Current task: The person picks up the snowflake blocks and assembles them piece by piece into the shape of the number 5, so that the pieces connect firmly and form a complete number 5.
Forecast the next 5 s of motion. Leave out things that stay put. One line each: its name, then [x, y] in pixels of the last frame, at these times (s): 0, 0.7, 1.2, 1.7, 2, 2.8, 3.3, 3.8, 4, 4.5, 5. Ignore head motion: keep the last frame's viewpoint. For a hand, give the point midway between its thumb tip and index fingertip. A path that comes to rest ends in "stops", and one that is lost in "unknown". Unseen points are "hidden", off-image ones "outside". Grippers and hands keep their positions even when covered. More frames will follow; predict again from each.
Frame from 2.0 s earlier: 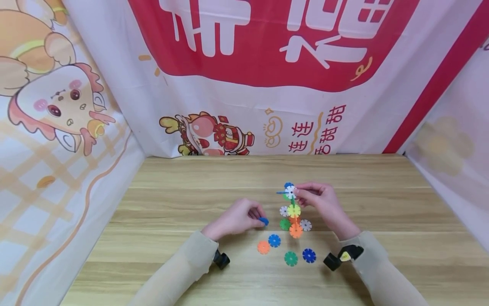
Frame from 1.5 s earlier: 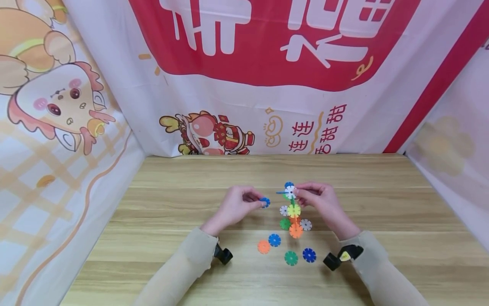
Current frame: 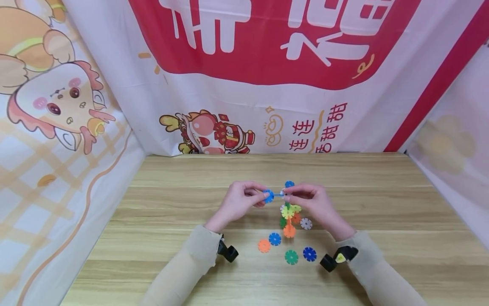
blue snowflake block: [268, 196] [269, 200] [270, 200] [271, 202] [272, 201] [277, 195] stops
orange snowflake block: [264, 246] [264, 246] [264, 246] [264, 246] [264, 246] [264, 246] [265, 245] [264, 245] [263, 245] [264, 242] [265, 223]
left hand: [265, 193] [266, 195] [267, 196] [267, 198] [268, 197] [265, 238] [263, 244] [261, 245] [261, 245] [261, 241] [263, 225]

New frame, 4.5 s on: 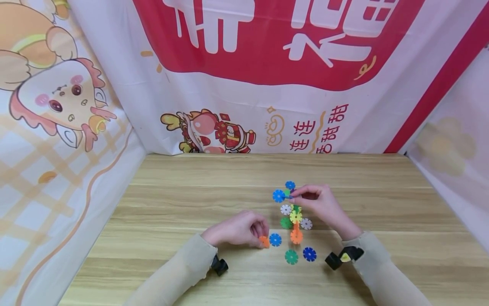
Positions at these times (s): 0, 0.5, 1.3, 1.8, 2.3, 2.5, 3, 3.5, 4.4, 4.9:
multicolored snowflake block assembly: [295, 215] [295, 215] [294, 218] [294, 217] [296, 218] [297, 218] [297, 219] [298, 219] [309, 211] [309, 211]
blue snowflake block: [279, 196] [278, 197] [277, 200] [275, 201] [277, 201] [277, 201] [277, 203] [279, 203] [292, 194] [291, 195]
orange snowflake block: [264, 241] [265, 223] [263, 200] [266, 201] [267, 201] [267, 200] [268, 203] [269, 203] [282, 193] [281, 193]
left hand: [261, 241] [263, 224] [260, 201] [262, 202] [263, 202] [264, 203] [265, 205] [266, 203] [274, 233] [274, 238]
right hand: [286, 197] [286, 198] [284, 201] [280, 199] [274, 201] [274, 201] [273, 204] [275, 203] [288, 194] [288, 195]

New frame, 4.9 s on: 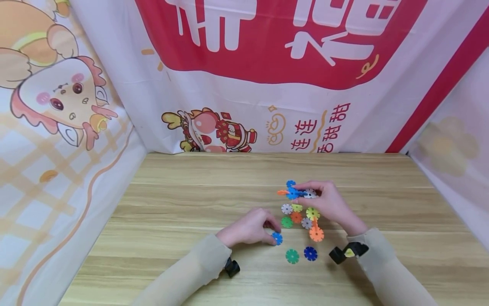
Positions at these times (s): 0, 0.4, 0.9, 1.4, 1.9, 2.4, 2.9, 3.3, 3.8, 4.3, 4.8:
multicolored snowflake block assembly: [310, 210] [310, 210] [311, 211] [311, 211] [310, 212] [307, 215] [304, 217] [303, 216] [303, 217] [298, 218] [301, 215]
blue snowflake block: [293, 194] [293, 194] [293, 194] [293, 195] [291, 196] [289, 198] [287, 200] stops
orange snowflake block: [283, 192] [283, 193] [283, 193] [283, 194] [281, 195] [278, 197] stops
blue snowflake block: [277, 239] [277, 239] [274, 236] [269, 215] [264, 201] stops
left hand: [275, 237] [275, 237] [273, 234] [266, 215] [262, 199] [264, 194] stops
right hand: [289, 194] [289, 194] [289, 194] [289, 195] [287, 195] [285, 198] [282, 200] [281, 200] stops

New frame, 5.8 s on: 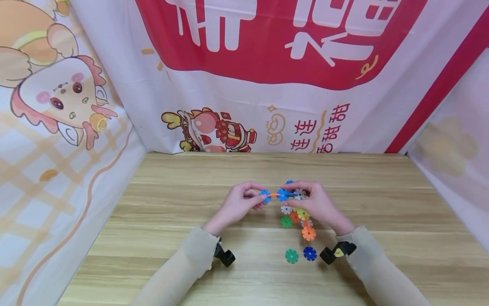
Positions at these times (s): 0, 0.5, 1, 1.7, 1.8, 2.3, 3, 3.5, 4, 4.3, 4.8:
multicolored snowflake block assembly: [300, 211] [300, 211] [295, 213] [277, 213] [275, 212] [252, 219] [247, 216] [245, 218] [250, 216] stops
blue snowflake block: [283, 196] [283, 195] [282, 196] [269, 200] [267, 200] [257, 204] [255, 204] [253, 204] [253, 203] stops
orange snowflake block: [274, 195] [274, 194] [274, 194] [275, 191] [274, 191] [263, 192] hidden hidden [259, 196] stops
blue snowflake block: [265, 196] [264, 195] [266, 192] [273, 186] [273, 187] [270, 187] [266, 187] [267, 192] [264, 188] stops
left hand: [263, 193] [264, 194] [265, 193] [271, 187] [271, 187] [269, 188] [269, 185] [265, 188] [260, 186] stops
right hand: [277, 194] [278, 195] [277, 195] [271, 194] [270, 195] [281, 196] [292, 207] [293, 212] [290, 214] stops

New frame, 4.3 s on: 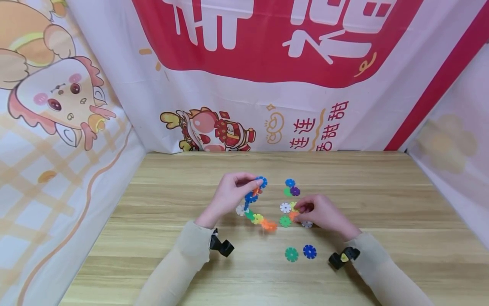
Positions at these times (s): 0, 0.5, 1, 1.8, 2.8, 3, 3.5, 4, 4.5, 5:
multicolored snowflake block assembly: [251, 211] [249, 214] [244, 215] [246, 211] [251, 198] [253, 199] [266, 194] [272, 197] [271, 193] [268, 188]
orange snowflake block: [257, 190] [256, 192] [256, 193] [254, 190] [254, 187] [255, 188] [260, 190] [266, 193] [272, 195] hidden
blue snowflake block: [261, 182] [262, 183] [263, 187] [261, 181] [259, 181] [258, 181] [263, 185] [274, 202] [274, 201] [266, 192]
yellow snowflake block: [293, 206] [296, 210] [296, 207] [295, 208] [294, 208] [294, 201] [284, 207] [283, 203] [281, 203] [279, 199]
left hand: [257, 181] [258, 181] [258, 184] [256, 180] [254, 182] [253, 182] [258, 187] [268, 203] [266, 199] [258, 189]
right hand: [290, 214] [291, 214] [290, 207] [290, 208] [290, 207] [289, 200] [275, 199] [273, 197] stops

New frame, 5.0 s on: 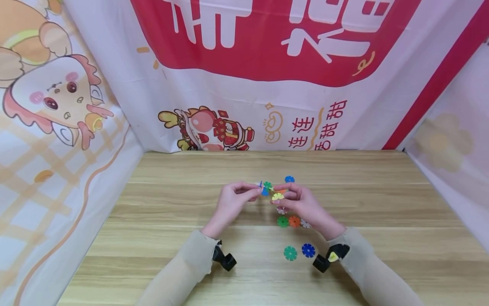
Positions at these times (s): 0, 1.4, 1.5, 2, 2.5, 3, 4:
multicolored snowflake block assembly: [267, 187] [268, 171] [267, 171] [266, 164] [270, 160] [263, 156] [264, 163]
blue snowflake block: hidden [262, 179] [260, 179] [261, 174] [263, 169] [258, 166] [259, 173]
orange snowflake block: hidden [262, 188] [261, 188] [262, 184] [264, 179] [261, 177] [261, 183]
yellow snowflake block: [278, 198] [271, 197] [270, 196] [274, 192] [275, 190] [274, 183] [272, 190]
white snowflake block: [281, 210] [281, 210] [281, 210] [281, 210] [281, 210] [281, 210] [283, 188]
right hand: [270, 195] [269, 197] [269, 197] [274, 192] [275, 191] [276, 200] [282, 184]

